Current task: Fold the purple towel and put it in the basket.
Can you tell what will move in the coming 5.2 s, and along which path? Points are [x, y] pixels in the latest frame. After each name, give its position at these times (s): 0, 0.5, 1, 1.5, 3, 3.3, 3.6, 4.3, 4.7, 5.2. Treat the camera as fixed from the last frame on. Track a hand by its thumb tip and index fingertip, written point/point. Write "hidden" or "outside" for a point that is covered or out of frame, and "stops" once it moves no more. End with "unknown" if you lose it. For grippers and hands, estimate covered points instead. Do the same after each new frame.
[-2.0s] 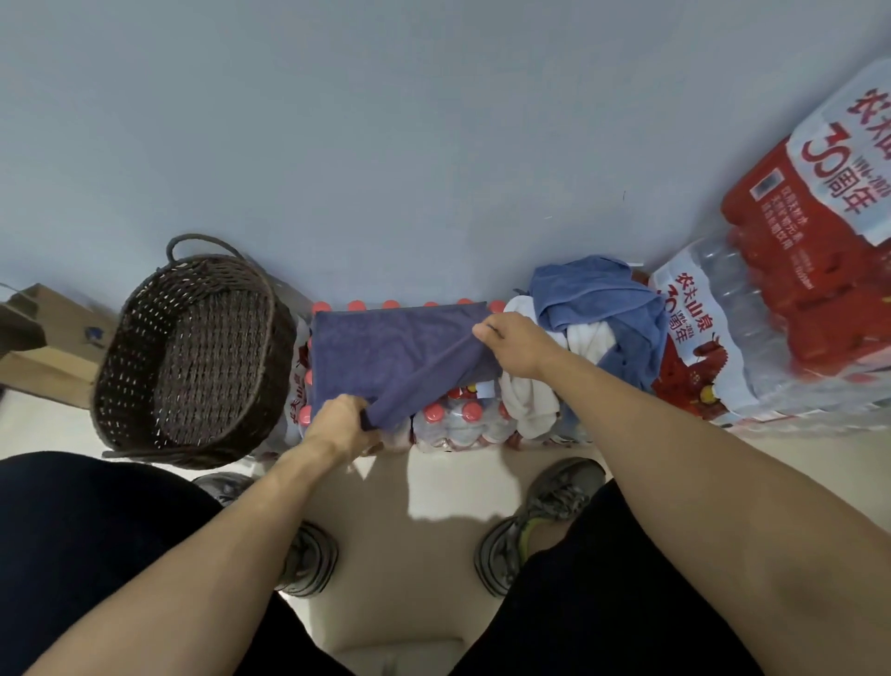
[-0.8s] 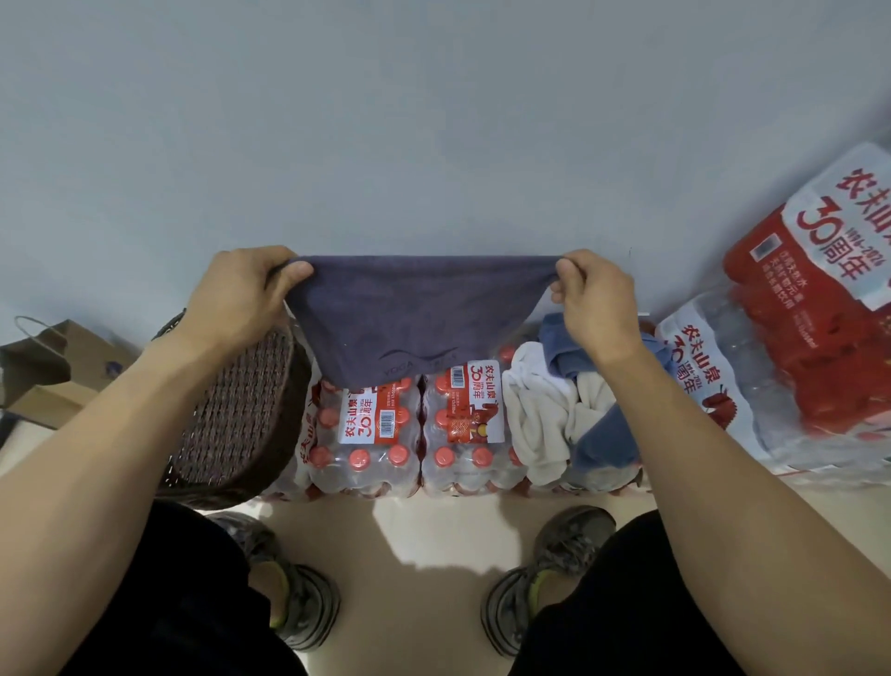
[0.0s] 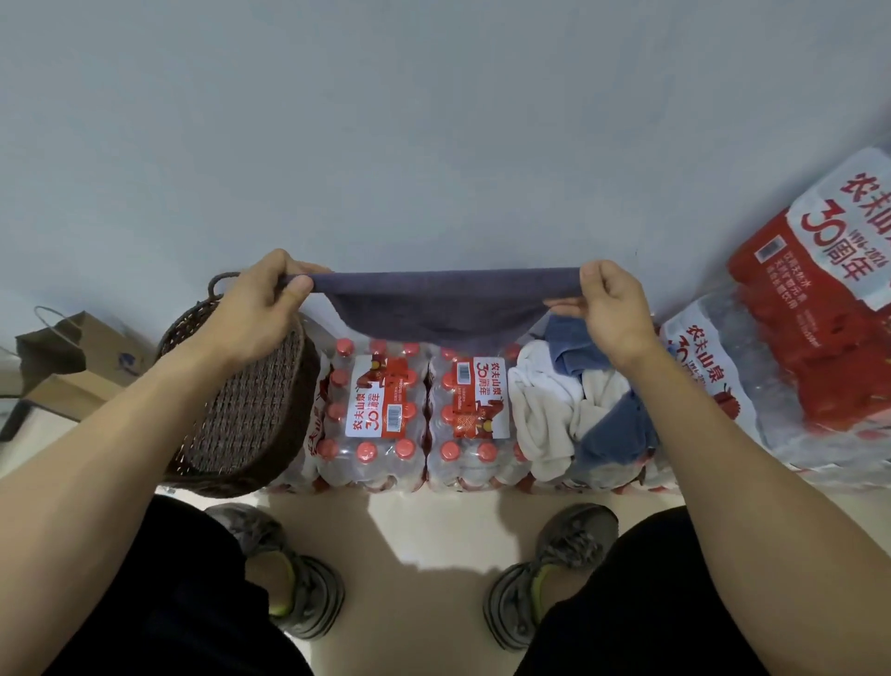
purple towel: [443, 302] [421, 434] [422, 420] [422, 417] [415, 413] [391, 416] [403, 423] [394, 411] [408, 439] [427, 436]
left hand: [304, 279]/[304, 291] [307, 462]/[300, 468] [325, 379]/[330, 388] [339, 374]/[346, 369] [373, 375]/[369, 364] [378, 391]/[369, 368] [385, 384]/[370, 382] [362, 354]/[343, 354] [341, 411]/[341, 412] [356, 405]/[352, 406]
right hand: [587, 266]/[570, 284] [529, 466]/[527, 480] [516, 400]/[514, 402] [506, 388]/[505, 392] [403, 391]/[402, 336] [385, 394]/[384, 377] [384, 409]/[396, 397] [468, 439]/[473, 441] [495, 449]/[484, 439] [488, 397]/[497, 407]

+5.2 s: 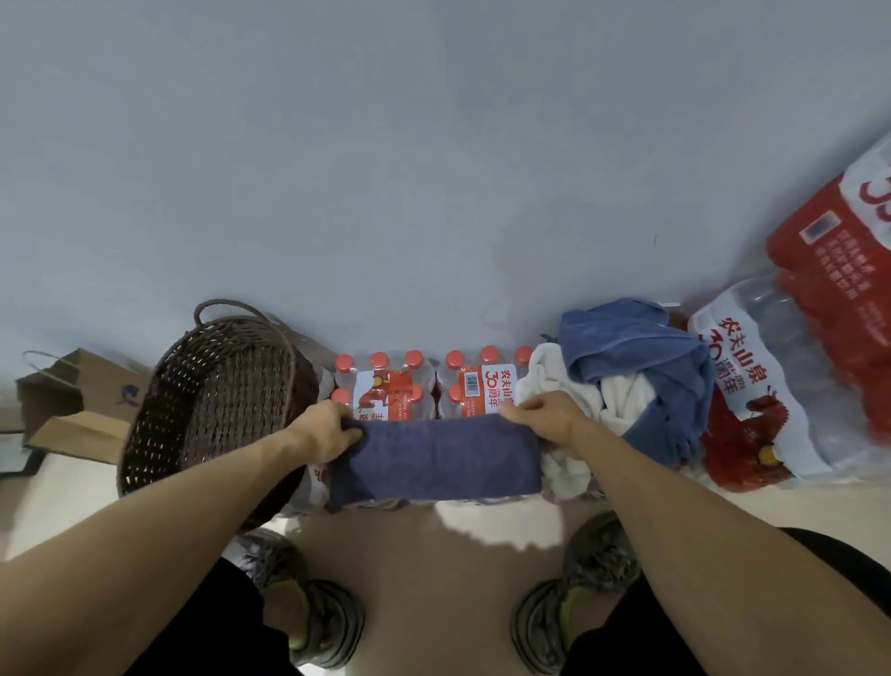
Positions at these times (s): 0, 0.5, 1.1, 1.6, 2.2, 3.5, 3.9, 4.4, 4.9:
purple towel: [434, 459] [443, 445] [444, 435] [421, 446] [386, 437] [395, 457] [401, 452] [398, 442] [396, 437]
left hand: [357, 430]/[354, 431] [359, 400]/[347, 409] [442, 447]/[435, 404] [424, 401]/[428, 400] [359, 422]/[357, 416] [402, 461]/[402, 435] [378, 422]/[367, 421] [401, 514]/[388, 470] [377, 474]/[375, 467]
right hand: [498, 412]/[509, 422] [511, 413]/[523, 411] [510, 411]/[515, 411] [453, 389]/[463, 386] [401, 424]/[397, 409] [426, 452]/[421, 418] [418, 411]/[424, 405] [419, 491]/[415, 449] [443, 475]/[428, 456]

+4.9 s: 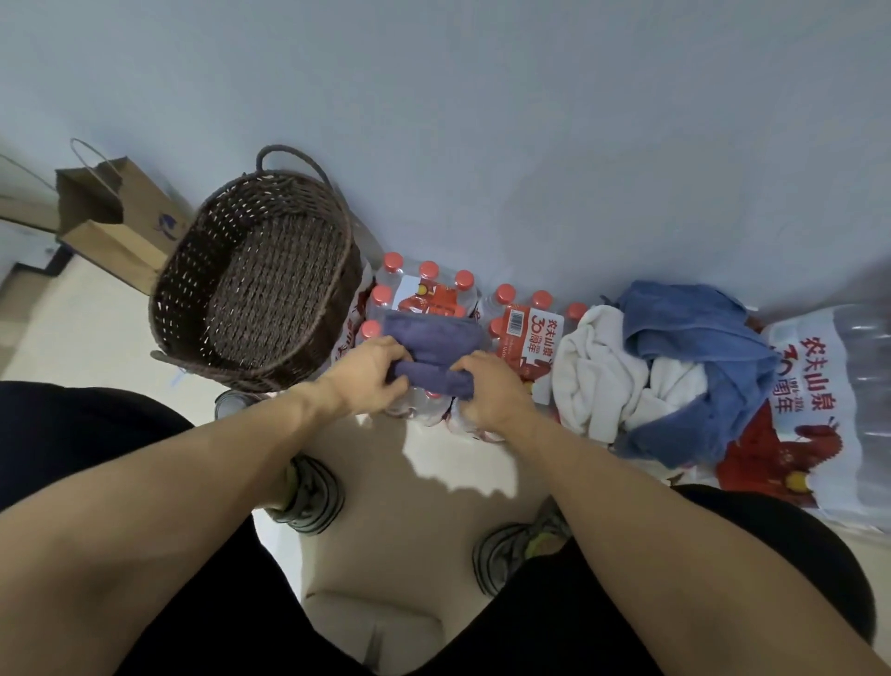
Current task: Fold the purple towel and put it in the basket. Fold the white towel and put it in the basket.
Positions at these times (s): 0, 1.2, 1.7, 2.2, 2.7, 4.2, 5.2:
purple towel: [430, 351] [429, 363] [419, 330] [271, 299] [254, 331] [270, 339] [270, 339]
white towel: [596, 371] [596, 371] [596, 371] [596, 371] [596, 371] [596, 371] [609, 417]
white towel: [671, 387] [671, 387] [671, 387] hidden hidden [664, 385] [691, 327]
blue towel: [706, 355] [706, 355] [706, 355] [706, 355] [706, 355] [690, 355] [715, 380]
left hand: [404, 380]/[402, 373] [411, 341]/[383, 362] [444, 310]/[438, 295] [275, 260]/[279, 256] [228, 306]/[240, 299] [661, 395]/[642, 367] [669, 314]/[665, 328]
right hand: [465, 401]/[454, 379] [465, 348]/[475, 367] [382, 342]/[394, 272] [299, 298]/[309, 297] [259, 335]/[266, 309] [673, 402]/[702, 394] [716, 345]/[729, 335]

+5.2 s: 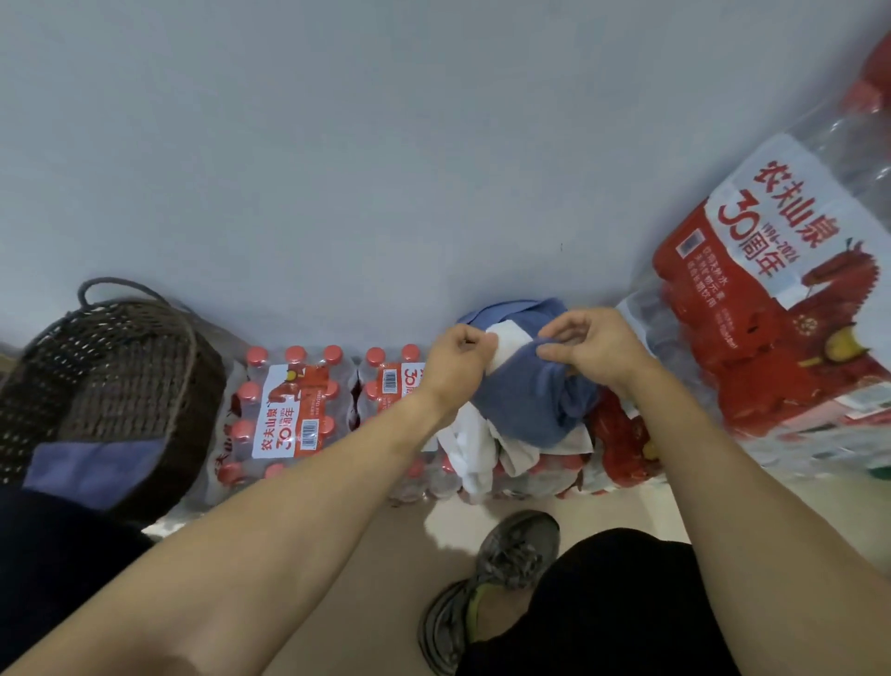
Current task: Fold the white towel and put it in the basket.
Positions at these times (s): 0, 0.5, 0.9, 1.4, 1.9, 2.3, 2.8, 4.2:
white towel: [471, 443] [459, 399] [437, 400] [358, 373] [326, 397] [315, 409] [319, 419] [346, 406]
white towel: [508, 343] [471, 328] [429, 307] [386, 336] [326, 382] [282, 389] [296, 371] [484, 322]
blue towel: [536, 383] [572, 316] [476, 347] stops
left hand: [491, 337]/[490, 349] [411, 205]/[413, 234] [376, 144]/[377, 184] [333, 274]/[325, 242] [241, 301]/[247, 298] [269, 321]/[258, 314] [278, 388]/[295, 331] [345, 297]/[322, 297]
right hand: [539, 352]/[542, 341] [626, 250]/[637, 241] [460, 355]/[467, 336] [432, 298]/[435, 247] [349, 352]/[369, 343] [360, 365]/[375, 346] [322, 337]/[324, 328] [314, 361]/[332, 363]

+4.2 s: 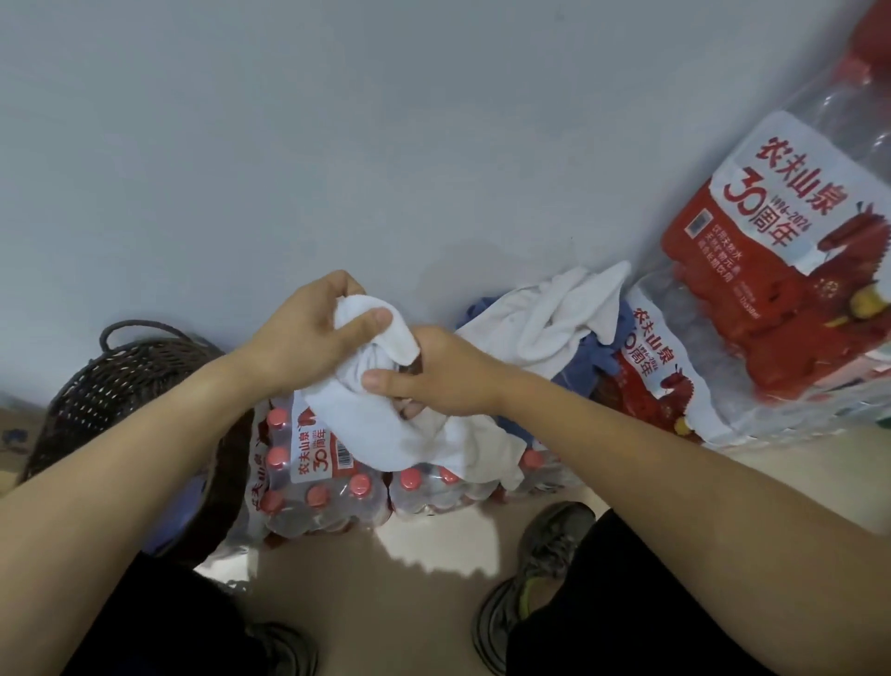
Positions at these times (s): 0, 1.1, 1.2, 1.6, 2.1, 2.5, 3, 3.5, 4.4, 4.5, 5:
white towel: [397, 418] [293, 403] [294, 412] [242, 432] [223, 398] [319, 431] [321, 411] [321, 409] [310, 373] [309, 372] [320, 397]
left hand: [387, 312]/[362, 314] [199, 289]/[223, 333] [201, 286]/[231, 335] [108, 225]/[137, 272] outside/[15, 213] [285, 400]/[263, 344] [295, 347]/[277, 351] [323, 401]/[322, 339] [268, 274]/[270, 270] [259, 277]/[265, 264] [304, 318]/[317, 293]
right hand: [364, 378]/[378, 377] [328, 298]/[344, 330] [330, 344]/[341, 351] [322, 425]/[333, 425] [303, 459]/[316, 449] [286, 369]/[293, 378] [348, 379]/[362, 380] [371, 366]/[355, 339] [354, 325]/[359, 315] [361, 317]/[355, 310] [345, 373]/[346, 355]

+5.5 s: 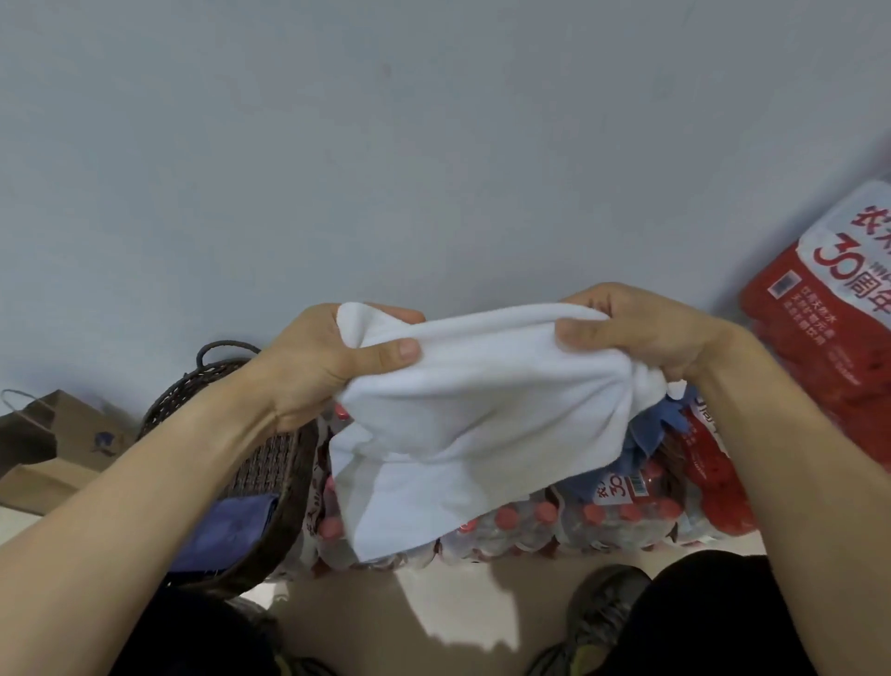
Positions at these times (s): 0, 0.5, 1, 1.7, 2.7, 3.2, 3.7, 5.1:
white towel: [466, 415] [462, 457] [455, 458] [457, 466] [428, 485] [450, 483] [446, 490] [435, 529]
left hand: [420, 347]/[420, 327] [459, 419]/[460, 352] [406, 393]/[413, 396] [418, 403]/[389, 385] [357, 420]/[346, 421] [404, 501]/[384, 489] [426, 402]/[423, 364] [386, 483]/[383, 486]
right hand: [554, 334]/[533, 350] [469, 371]/[468, 367] [500, 438]/[508, 429] [473, 383]/[498, 392] [532, 473]/[536, 456] [506, 399]/[518, 410] [407, 467]/[417, 411] [456, 508]/[460, 514]

